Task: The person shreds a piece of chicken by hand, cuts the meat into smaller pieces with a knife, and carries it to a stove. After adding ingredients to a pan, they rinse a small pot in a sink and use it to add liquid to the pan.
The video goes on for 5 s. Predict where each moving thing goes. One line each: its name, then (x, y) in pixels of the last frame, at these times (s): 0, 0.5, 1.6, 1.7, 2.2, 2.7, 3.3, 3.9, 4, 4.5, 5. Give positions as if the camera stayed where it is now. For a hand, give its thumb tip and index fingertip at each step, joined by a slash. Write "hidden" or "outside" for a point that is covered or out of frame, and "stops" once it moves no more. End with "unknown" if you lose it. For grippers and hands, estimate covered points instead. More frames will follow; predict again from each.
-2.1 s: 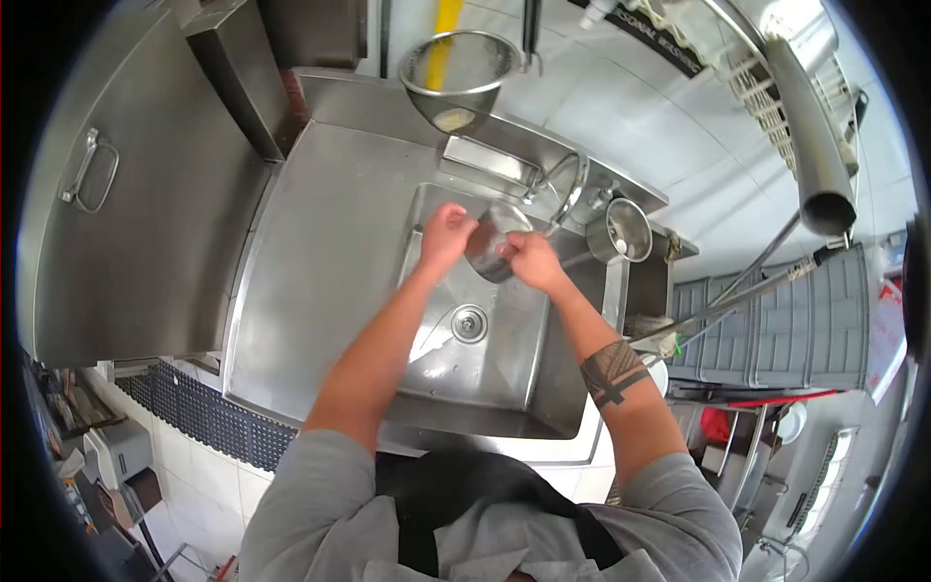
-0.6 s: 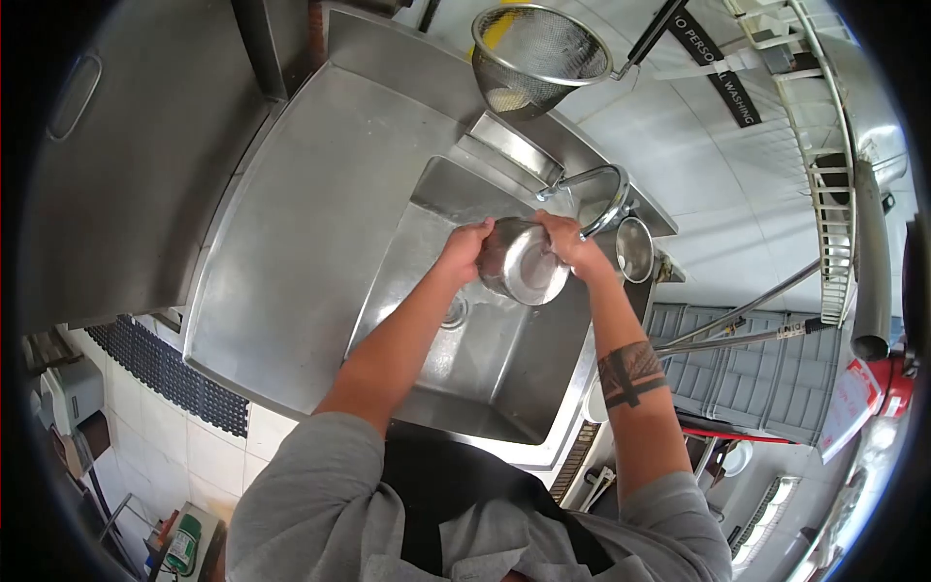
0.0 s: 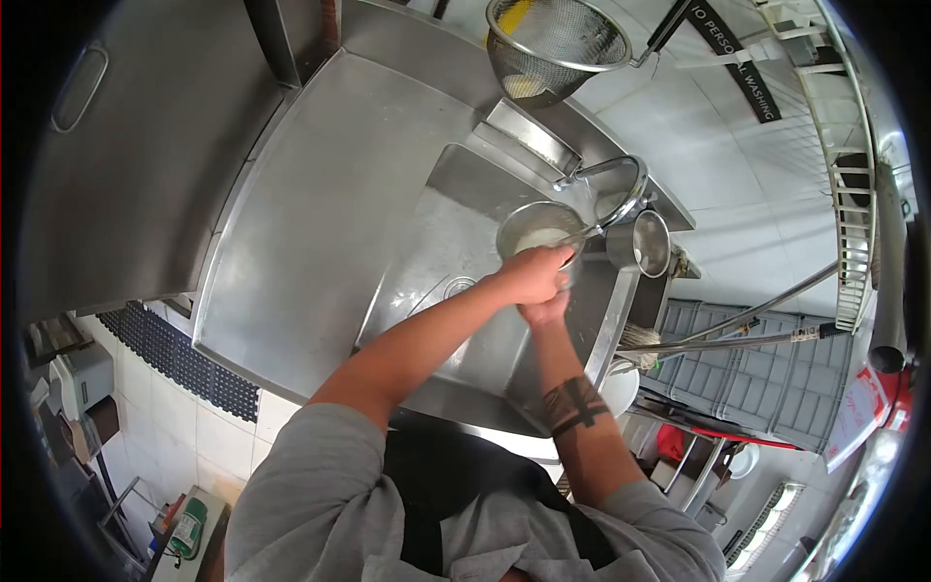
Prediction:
small steel pot: (538, 240) (515, 245) (455, 266) (423, 280) (353, 357) (299, 388) (135, 478) (76, 441) (72, 435) hidden hidden
long steel ladle with wooden handle: hidden hidden hidden hidden hidden hidden (44, 271) (44, 271) (44, 271) (44, 271) (51, 251)
left hand: (562, 272)/(558, 266) (500, 287)/(500, 286) (438, 326)/(439, 322) (410, 344)/(413, 339) (342, 407)/(344, 407) (291, 415)/(289, 417) (162, 497)/(150, 487) (85, 463)/(85, 454) (79, 455)/(80, 447) unknown
right hand: (557, 260)/(540, 248) (576, 236)/(570, 233) (577, 188)/(575, 189) (591, 169)/(586, 175) (470, 343)/(465, 345) (389, 433)/(390, 432) (161, 445)/(166, 426) (61, 406)/(69, 401) (49, 376)/(61, 374) unknown

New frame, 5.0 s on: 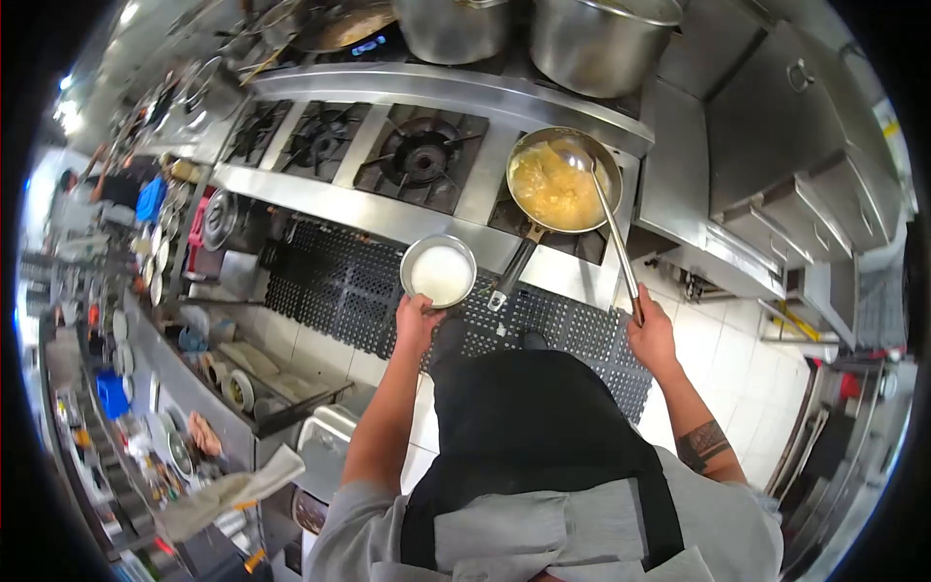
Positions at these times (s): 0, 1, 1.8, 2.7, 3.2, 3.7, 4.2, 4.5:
small steel pot: (438, 271) (440, 233) (438, 233) (448, 231) (456, 227) stops
long steel ladle with wooden handle: (608, 221) (627, 224) (565, 258) (477, 298) (482, 284) (484, 301) (487, 285) (481, 293)
left hand: (428, 301)/(427, 287) (428, 255)/(424, 258) (429, 261)/(428, 265) (439, 259)/(436, 258) (459, 263)/(463, 271) (441, 254)/(446, 260) (453, 257)/(462, 268) (449, 257)/(457, 263)
right hand: (634, 321)/(642, 284) (561, 344)/(596, 319) (555, 371)/(577, 339) (491, 381)/(499, 343) (491, 362)/(497, 325) (488, 376)/(500, 346) (495, 365)/(502, 326) (490, 371)/(497, 332)

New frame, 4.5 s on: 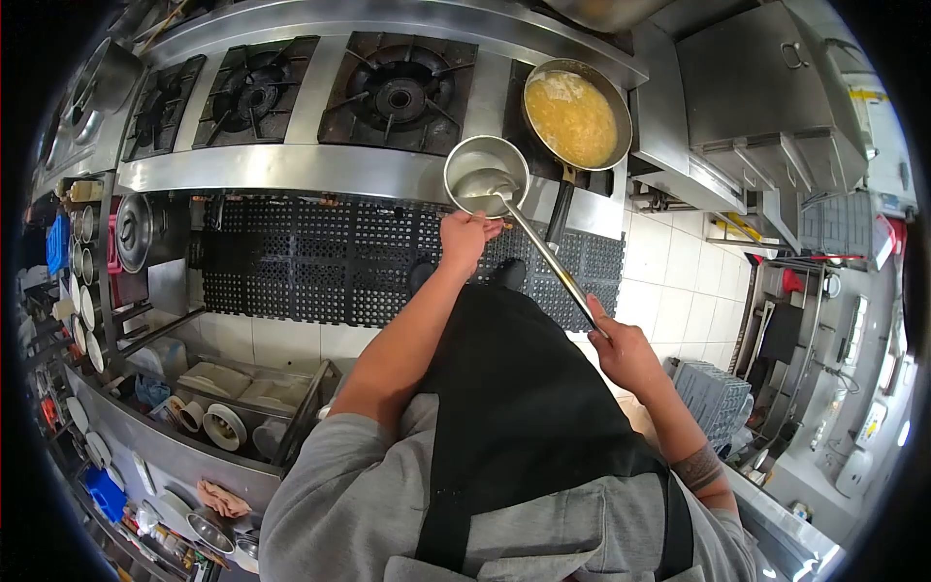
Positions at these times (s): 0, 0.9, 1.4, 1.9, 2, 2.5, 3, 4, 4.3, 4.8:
long steel ladle with wooden handle: (545, 250) (551, 252) (560, 261) (567, 253) (562, 245) (557, 262) (555, 248) (582, 245) (560, 247) (549, 265)
left hand: (481, 210)/(491, 216) (482, 209)/(488, 211) (469, 206)/(477, 206) stops
right hand: (594, 334)/(592, 294) (596, 328)/(594, 291) (606, 321)/(591, 296) (609, 336)/(604, 304) (604, 332)/(605, 296) (596, 329)/(588, 301) (594, 324)/(595, 291) (626, 342)/(615, 313) (597, 334)/(599, 299) (586, 329)/(577, 302)

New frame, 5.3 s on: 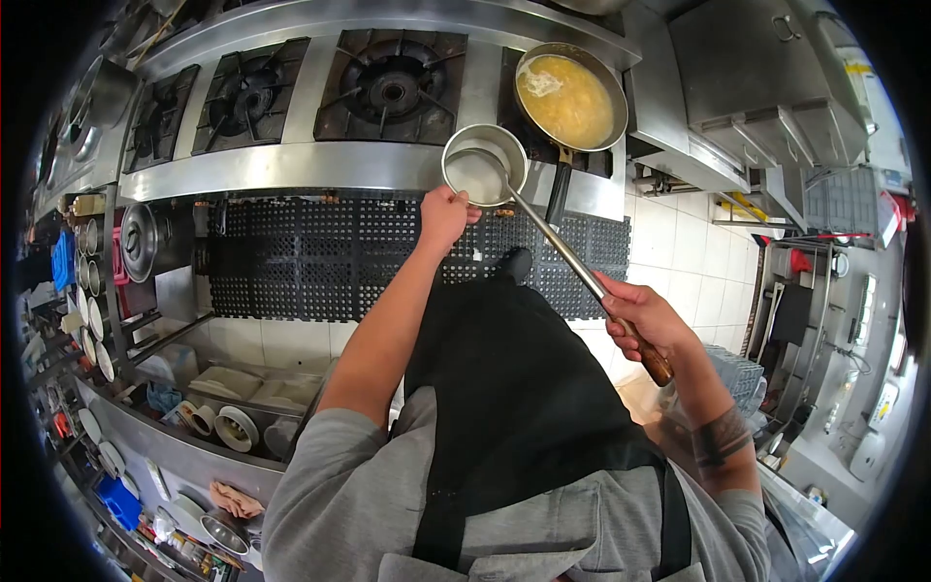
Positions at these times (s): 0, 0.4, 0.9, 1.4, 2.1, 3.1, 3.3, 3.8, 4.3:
long steel ladle with wooden handle: (557, 244) (562, 242) (550, 220) (553, 242) (550, 229) (570, 241) (584, 224) (555, 236) (552, 243)
left hand: (465, 191)/(473, 197) (463, 192)/(469, 197) (463, 191)/(470, 197) (469, 195)/(477, 196) (468, 195)/(476, 198) (465, 191)/(463, 199) (458, 187)/(455, 190) (465, 193)/(463, 195) (467, 190)/(467, 194)
right hand: (607, 301)/(591, 276) (620, 306)/(602, 284) (595, 302)/(594, 267) (609, 291)/(589, 276) (595, 299)/(591, 263) (623, 300)/(600, 282) (632, 304)/(615, 282) (590, 306)/(589, 274) (595, 300)/(583, 275)

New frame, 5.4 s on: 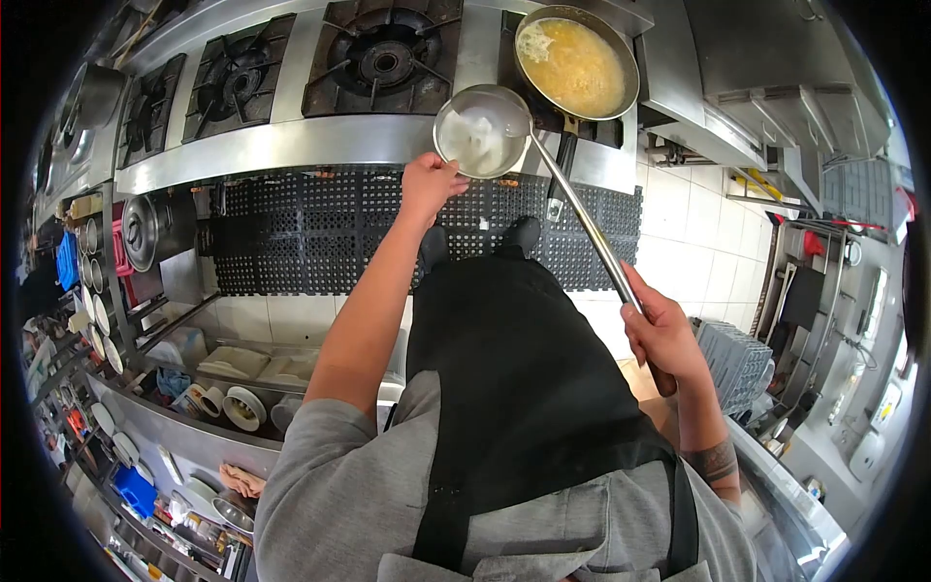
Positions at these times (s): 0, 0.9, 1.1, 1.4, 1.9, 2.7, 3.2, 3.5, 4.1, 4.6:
small steel pot: (477, 140) (475, 138) (478, 138) (478, 138) (479, 135) (476, 122) (476, 108) (477, 103) (532, 64) (500, 111)
long steel ladle with wooden handle: (580, 212) (581, 218) (596, 208) (564, 203) (554, 226) (588, 218) (576, 220) (597, 212) (696, 168) (691, 163)
left hand: (456, 162)/(456, 168) (456, 162)/(458, 167) (457, 162)/(459, 166) (458, 162)/(458, 162) (456, 163)/(457, 163) (458, 148)/(459, 151) (455, 136)/(460, 138) (463, 127)/(464, 134) (506, 91)/(508, 98) (477, 141)/(476, 149)
right hand: (625, 310)/(620, 270) (626, 307)/(616, 272) (634, 315)/(633, 275) (605, 304)/(609, 258) (608, 298)/(592, 267) (618, 333)/(629, 282) (624, 311)/(610, 270) (652, 312)/(635, 272) (735, 256)/(713, 223) (718, 213)/(700, 197)

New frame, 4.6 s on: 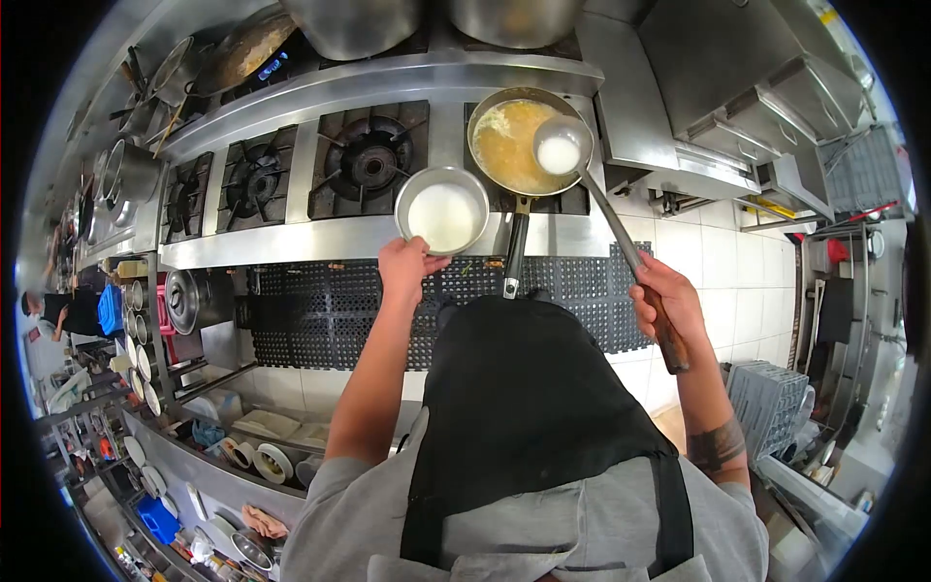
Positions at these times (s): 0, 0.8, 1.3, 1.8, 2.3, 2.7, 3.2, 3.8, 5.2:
small steel pot: (442, 211) (420, 253) (415, 261) (415, 271) (408, 242) (424, 192) (458, 153) (482, 112) (501, 94)
long steel ladle with wooden handle: (611, 221) (590, 204) (556, 205) (584, 204) (597, 185) (574, 185) (640, 186) (623, 154) (608, 170)
left hand: (425, 240)/(426, 246) (404, 283)/(410, 286) (398, 291)/(404, 293) (397, 300)/(403, 303) (386, 269)/(391, 271) (405, 225)/(408, 228) (436, 178)/(437, 183) (455, 123)/(455, 132) (472, 99)/(466, 113)
right hand: (643, 265)/(632, 252) (608, 242)/(604, 226) (572, 252)/(572, 233) (607, 257)/(601, 234) (614, 246)/(619, 216) (608, 232)/(595, 213) (691, 219)/(668, 210) (658, 205)/(650, 175) (648, 219)/(636, 193)

